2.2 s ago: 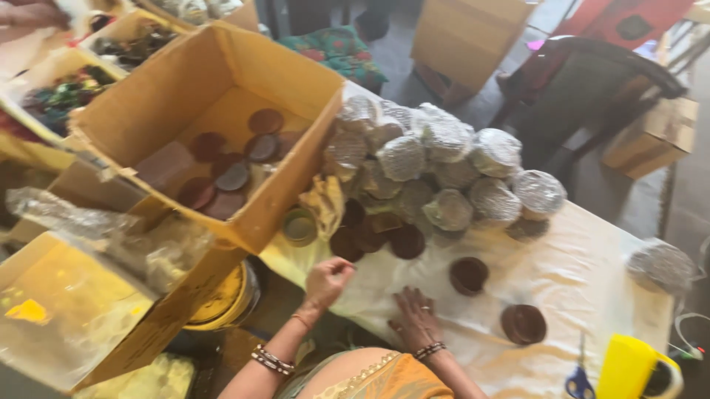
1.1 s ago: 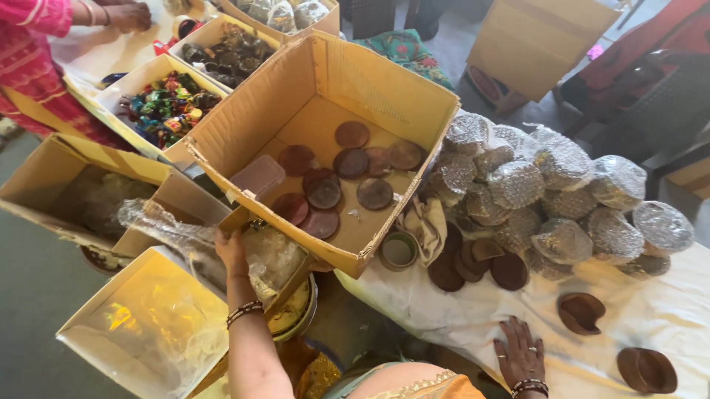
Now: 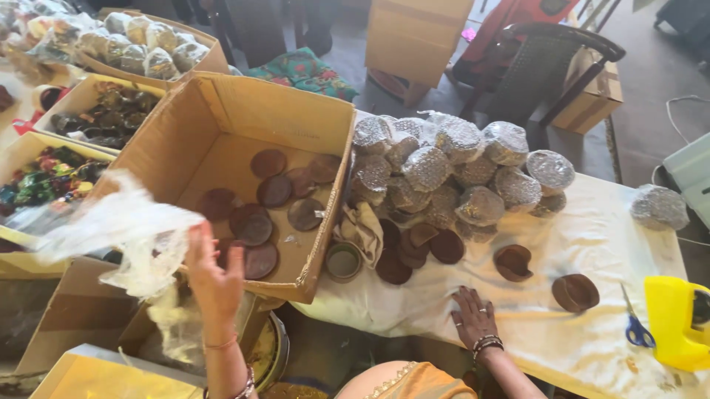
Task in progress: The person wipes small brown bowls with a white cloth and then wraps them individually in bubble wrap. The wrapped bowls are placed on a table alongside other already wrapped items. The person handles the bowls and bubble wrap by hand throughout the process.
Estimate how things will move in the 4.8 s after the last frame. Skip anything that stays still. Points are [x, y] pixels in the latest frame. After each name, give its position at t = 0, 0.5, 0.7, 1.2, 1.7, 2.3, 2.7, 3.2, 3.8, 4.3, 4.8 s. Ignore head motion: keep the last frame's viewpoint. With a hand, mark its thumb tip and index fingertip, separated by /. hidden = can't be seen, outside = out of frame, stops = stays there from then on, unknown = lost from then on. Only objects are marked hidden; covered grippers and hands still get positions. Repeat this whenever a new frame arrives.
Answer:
clear bubble wrap sheet: [124, 231] [344, 268] [356, 272] [350, 303] [462, 259] [449, 267] [471, 288] [584, 260] [645, 287] [661, 268] [670, 258]
yellowish plastic scrap: [175, 321] [176, 300] [187, 309] [172, 318] [201, 304] [176, 320] stops
left hand: [238, 245]/[207, 221] [389, 328]/[390, 298] [358, 313]/[366, 294] [201, 320]/[206, 300] [215, 321]/[194, 333] [139, 296]/[114, 291] [434, 287]/[437, 254] [544, 278]/[535, 261] [601, 293]/[589, 290] [610, 302]/[597, 293] [620, 290]/[616, 287]
right hand: [455, 314]/[456, 295] [397, 288]/[398, 257] [390, 284]/[382, 277] [399, 304]/[385, 284] [497, 274]/[494, 265] [485, 264]/[475, 257] [481, 269]/[473, 264] [536, 306]/[549, 276] [612, 298]/[607, 296] [606, 306]/[598, 297] [612, 285]/[604, 285]

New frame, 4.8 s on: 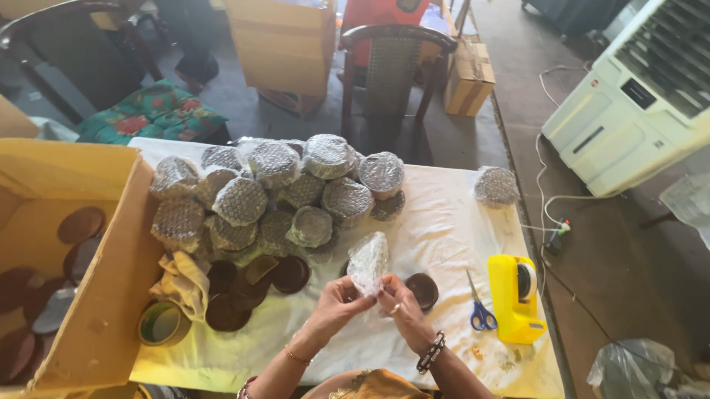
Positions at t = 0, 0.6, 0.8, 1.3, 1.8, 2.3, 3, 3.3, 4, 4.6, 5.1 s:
clear bubble wrap sheet: [368, 266] [370, 280] [353, 287] [338, 292] [344, 307] [344, 297] [331, 301] [342, 300] [342, 306] [352, 306] [358, 297]
left hand: [373, 295]/[372, 292] [317, 267]/[310, 264] [304, 250]/[300, 246] [298, 258]/[278, 230] [346, 286]/[348, 266] [324, 261]/[329, 257] [347, 287]/[346, 279] [346, 295]/[349, 283] [348, 301]/[346, 292] [346, 312]/[345, 309] [347, 302]/[348, 293]
right hand: [377, 288]/[374, 288] [425, 280]/[420, 263] [411, 275]/[405, 276] [395, 282]/[390, 275] [363, 312]/[363, 300] [387, 288]/[380, 282] [357, 295]/[353, 276] [375, 298]/[366, 290] [361, 294]/[349, 293] [376, 302]/[363, 292] [364, 312]/[364, 292]

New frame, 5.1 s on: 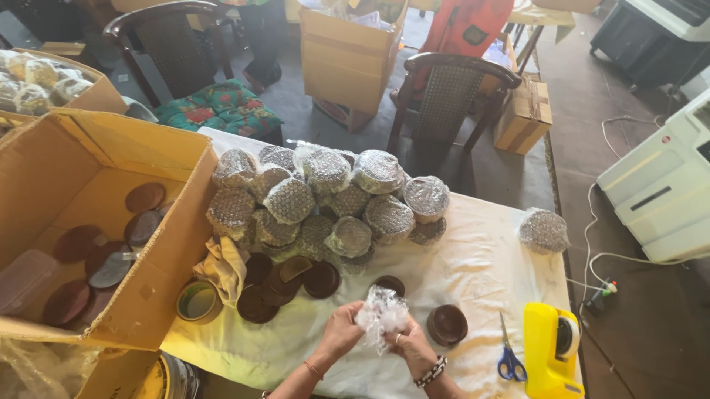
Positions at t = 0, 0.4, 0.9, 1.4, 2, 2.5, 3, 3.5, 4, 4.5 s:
clear bubble wrap sheet: [382, 317] [373, 317] [372, 328] [344, 296] [341, 293] [348, 291] [382, 310] [376, 313] [384, 319] [378, 338]
small brown bowl: [388, 289] [388, 289] [388, 289] [388, 289] [381, 288] [412, 280] stops
small brown bowl: [447, 325] [447, 325] [447, 325] [434, 317] [460, 299] stops
left hand: [371, 320]/[373, 312] [366, 314]/[370, 315] [377, 328]/[374, 321] [346, 308]/[345, 295] [338, 303]/[338, 289] [351, 305]/[349, 288] [368, 313]/[371, 302] [378, 318]/[375, 315] [385, 328]/[381, 322] [376, 322]/[377, 320]
right hand: [385, 334]/[387, 313] [392, 337]/[383, 326] [390, 338]/[383, 328] [417, 329]/[419, 297] [376, 313]/[382, 294] [387, 296]/[395, 283] [393, 324]/[389, 317] [376, 328]/[379, 312] [403, 332]/[401, 331] [395, 340]/[400, 348]

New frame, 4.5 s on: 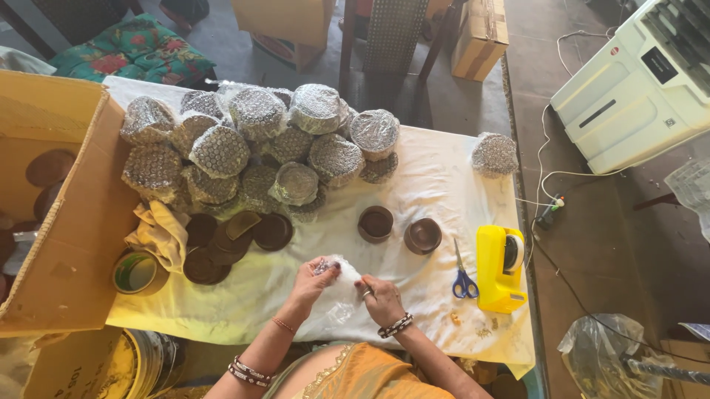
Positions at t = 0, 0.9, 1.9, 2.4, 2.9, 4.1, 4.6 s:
clear bubble wrap sheet: [342, 283] [301, 265] [292, 243] [283, 234] [288, 234] [270, 249] [267, 237]
left hand: [338, 267]/[340, 266] [298, 252]/[302, 252] [289, 255]/[288, 257] [280, 243]/[276, 255] [274, 241]/[285, 252] [251, 227]/[263, 240] [244, 214]/[260, 233]
right hand: [358, 282]/[364, 288] [295, 269]/[306, 261] [309, 262]/[308, 260] [292, 255]/[306, 255] [303, 256]/[303, 247] [293, 260]/[295, 253] [288, 249]/[294, 248]

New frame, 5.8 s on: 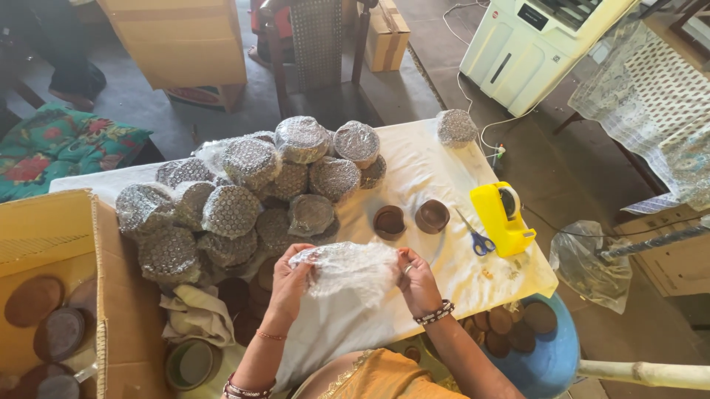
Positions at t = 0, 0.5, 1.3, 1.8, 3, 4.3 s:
clear bubble wrap sheet: [349, 272] [380, 279] [367, 266] [367, 270] [380, 248] [361, 249]
left hand: [312, 257]/[314, 249] [333, 257]/[332, 235] [342, 235]/[347, 235] [379, 246]/[369, 233] [389, 238]/[384, 226] [380, 234]/[375, 234]
right hand: [401, 255]/[397, 254] [413, 250]/[408, 253] [407, 252]/[405, 246] [401, 262]/[399, 239] [402, 231]/[400, 223] [392, 233]/[389, 228]

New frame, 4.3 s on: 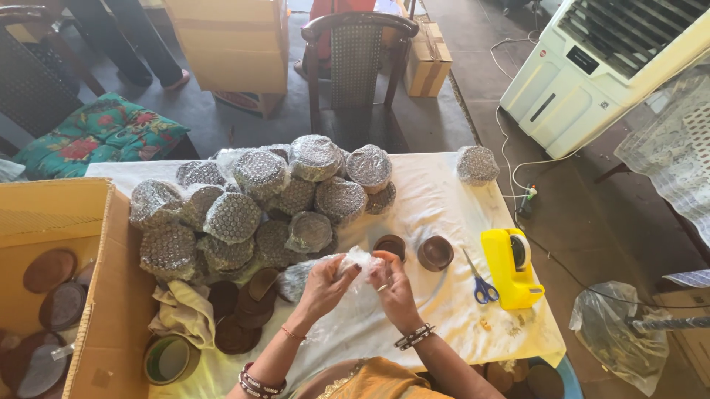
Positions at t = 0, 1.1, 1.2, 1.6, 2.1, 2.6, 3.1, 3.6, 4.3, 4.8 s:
clear bubble wrap sheet: [338, 279] [350, 318] [346, 321] [347, 315] [349, 307] [348, 304] [282, 304] [338, 275] [329, 315] [341, 323]
left hand: [358, 268]/[355, 266] [360, 276]/[354, 255] [358, 281]/[357, 269] [343, 276]/[343, 268] [322, 268]/[324, 263] [325, 281]/[329, 272] [352, 292]/[349, 288] [355, 303]/[365, 297] [346, 341]/[359, 333] [317, 377]/[328, 363]
right hand: [373, 267]/[372, 261] [384, 266]/[379, 270] [385, 266]/[376, 267] [371, 287]/[366, 279] [385, 278]/[378, 272] [385, 288]/[377, 276] [340, 304]/[341, 296] [402, 269]/[390, 261] [343, 327]/[336, 311] [353, 317]/[368, 278]

